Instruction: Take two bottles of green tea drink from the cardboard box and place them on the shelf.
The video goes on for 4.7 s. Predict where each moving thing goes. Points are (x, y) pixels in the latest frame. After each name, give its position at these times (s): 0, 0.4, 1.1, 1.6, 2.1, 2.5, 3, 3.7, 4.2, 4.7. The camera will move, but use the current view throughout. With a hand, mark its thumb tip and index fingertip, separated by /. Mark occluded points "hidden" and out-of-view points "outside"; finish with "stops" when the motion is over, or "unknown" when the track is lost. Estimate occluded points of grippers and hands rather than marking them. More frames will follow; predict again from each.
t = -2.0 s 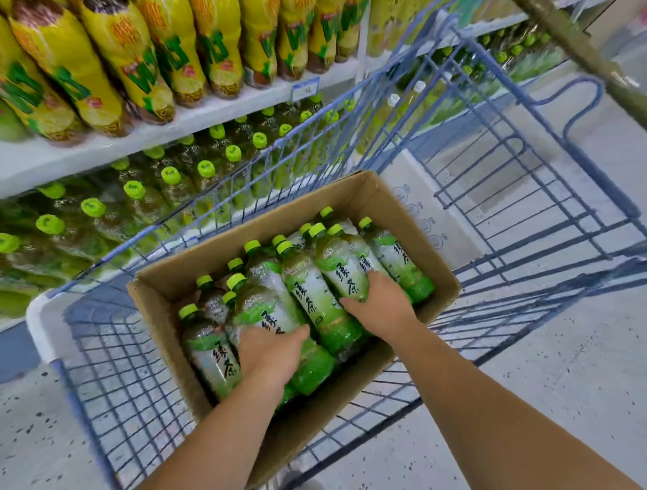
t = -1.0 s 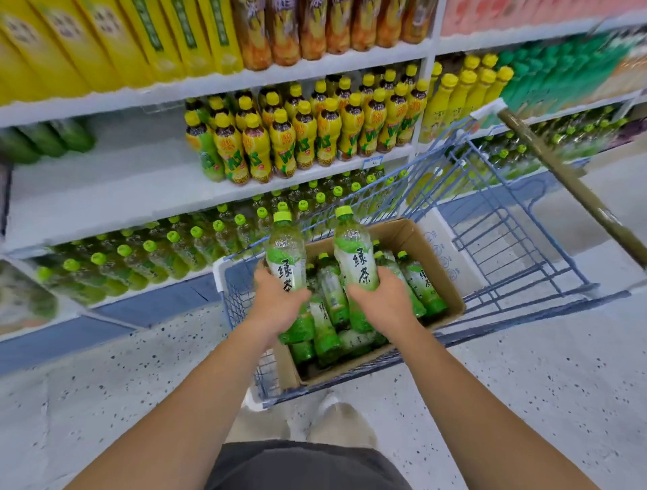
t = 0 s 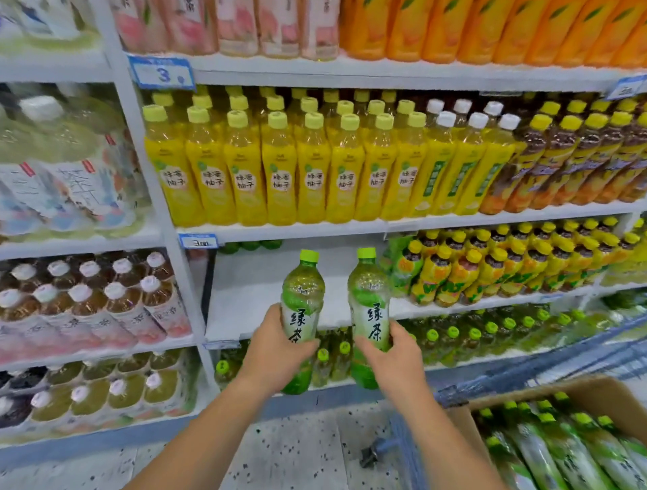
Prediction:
green tea bottle: (300, 318) (283, 293) (292, 287) (294, 260) (295, 231) (294, 223) (295, 222) (294, 229) (297, 239) (297, 239)
green tea bottle: (369, 316) (339, 286) (333, 280) (328, 256) (327, 226) (321, 217) (316, 217) (316, 219) (318, 234) (318, 234)
left hand: (319, 344)/(300, 317) (297, 307)/(285, 292) (306, 301)/(294, 282) (301, 282)/(291, 271) (303, 249)/(295, 248) (300, 240)/(289, 241) (300, 241)/(287, 238) (295, 246)/(290, 243) (298, 268)/(294, 262) (301, 292)/(296, 297)
right hand: (356, 338)/(365, 326) (326, 302)/(336, 295) (320, 299)/(331, 286) (321, 277)/(326, 268) (321, 244)/(326, 238) (317, 235)/(322, 232) (314, 236)/(320, 232) (318, 238)/(328, 236) (318, 266)/(318, 259) (333, 296)/(335, 291)

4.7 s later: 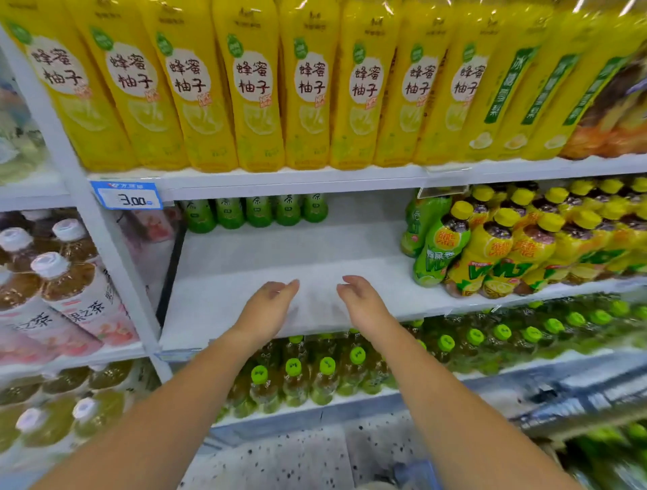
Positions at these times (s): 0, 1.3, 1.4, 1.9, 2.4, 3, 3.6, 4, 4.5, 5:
green tea bottle: hidden outside outside outside outside outside outside outside outside (324, 362)
green tea bottle: hidden outside outside outside outside outside outside outside (566, 487) (407, 355)
left hand: (295, 278)/(289, 286) outside outside outside outside outside/(587, 469) outside outside outside/(466, 481) (353, 371)/(333, 343)
right hand: (342, 285)/(344, 278) outside outside outside outside outside outside outside outside (388, 380)/(393, 367)

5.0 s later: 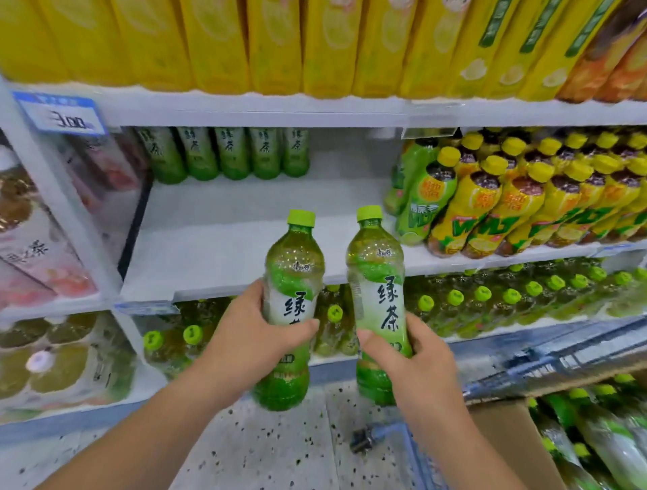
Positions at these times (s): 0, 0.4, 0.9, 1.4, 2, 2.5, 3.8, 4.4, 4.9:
green tea bottle: (290, 308) (294, 229) (296, 198) (298, 196) (321, 158) (331, 138) (331, 136) (325, 156) (325, 156)
green tea bottle: (379, 303) (366, 236) (370, 204) (366, 203) (365, 158) (365, 139) (360, 135) (354, 156) (354, 156)
left hand: (320, 318)/(300, 290) (313, 248)/(300, 225) (314, 218)/(302, 194) (304, 241)/(293, 212) (323, 197)/(310, 183) (333, 169)/(315, 164) (330, 167)/(315, 163) (303, 173)/(299, 185) (263, 207)/(264, 220)
right hand: (357, 328)/(363, 314) (348, 264)/(357, 251) (342, 234)/(360, 211) (340, 245)/(352, 224) (345, 196)/(357, 188) (352, 171)/(363, 167) (347, 164)/(363, 159) (344, 182)/(354, 176) (334, 233)/(339, 230)

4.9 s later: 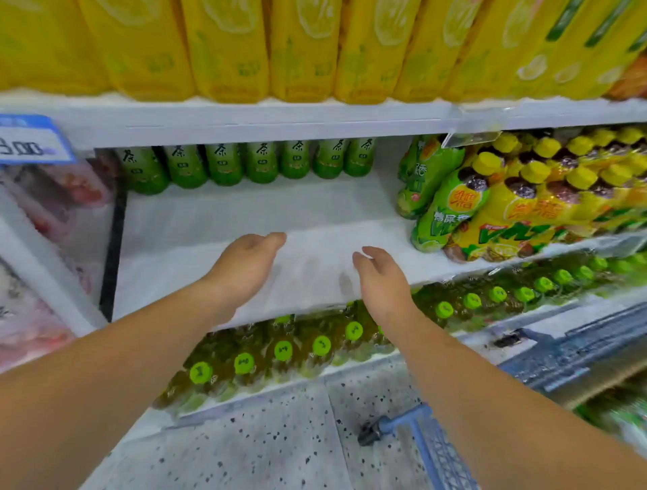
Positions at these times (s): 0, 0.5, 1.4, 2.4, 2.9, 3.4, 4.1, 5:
green tea bottle: hidden (642, 452) (642, 452) (642, 452) (642, 452) (631, 446) outside outside
left hand: (279, 227)/(276, 239) (246, 346)/(231, 378) outside outside outside/(634, 469) outside/(610, 435) outside outside
right hand: (359, 251)/(360, 244) (394, 388)/(402, 366) outside outside outside outside outside outside

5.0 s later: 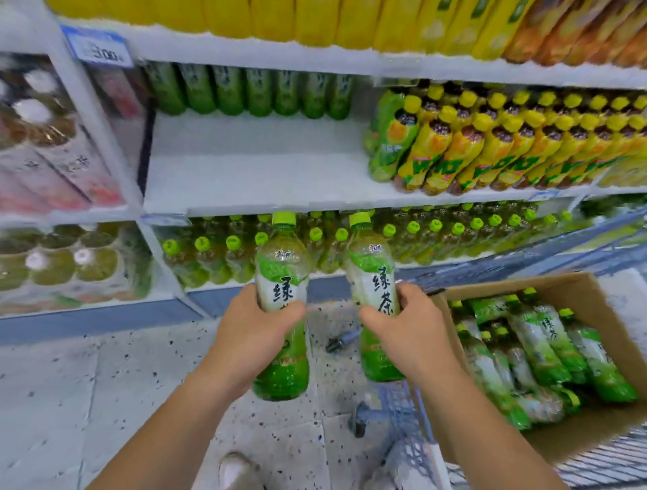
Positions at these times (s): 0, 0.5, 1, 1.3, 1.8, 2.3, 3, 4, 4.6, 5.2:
green tea bottle: (282, 305) (207, 226) (182, 150) (172, 138) (169, 133) (167, 105) (162, 89) (156, 89) (122, 86) (122, 86)
green tea bottle: (374, 296) (279, 228) (246, 157) (233, 141) (231, 142) (214, 106) (201, 86) (200, 89) (177, 97) (177, 97)
left hand: (303, 303)/(293, 292) (231, 232)/(219, 225) (207, 171)/(188, 156) (197, 155)/(178, 137) (205, 175)/(180, 149) (192, 145)/(173, 127) (178, 129)/(162, 107) (177, 124)/(158, 119) (177, 147)/(184, 162) (185, 196)/(199, 197)
right hand: (363, 310)/(375, 303) (269, 241)/(283, 234) (237, 175)/(252, 164) (223, 165)/(237, 144) (225, 182)/(232, 157) (210, 146)/(218, 130) (196, 120)/(209, 107) (196, 119)/(211, 115) (227, 148)/(239, 153) (280, 224)/(294, 220)

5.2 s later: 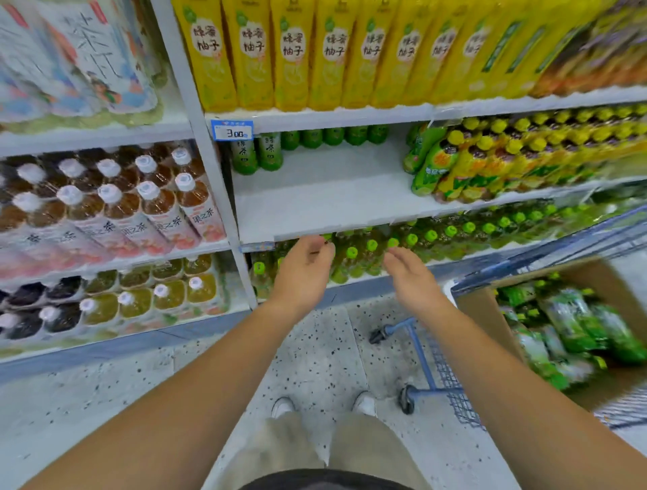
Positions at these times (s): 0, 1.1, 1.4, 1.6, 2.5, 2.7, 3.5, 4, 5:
green tea bottle: hidden (535, 353) (535, 353) (535, 353) (534, 343) (536, 343) (547, 342) (546, 318) (336, 230)
green tea bottle: (566, 321) (566, 321) (566, 321) (566, 321) (562, 311) (570, 316) (568, 328) (570, 312) (385, 225)
left hand: (330, 241)/(326, 237) (605, 336)/(570, 329) (599, 324)/(562, 331) (573, 327)/(535, 326) (551, 356)/(507, 325) (550, 354)/(507, 323) (561, 351)/(538, 330) (554, 326)/(540, 306) (350, 242)/(336, 228)
right hand: (386, 252)/(386, 244) outside/(639, 346) outside/(640, 338) (635, 332)/(624, 333) (564, 325)/(576, 327) (567, 331)/(584, 331) (567, 342)/(570, 339) (564, 322)/(564, 320) (376, 243)/(383, 233)

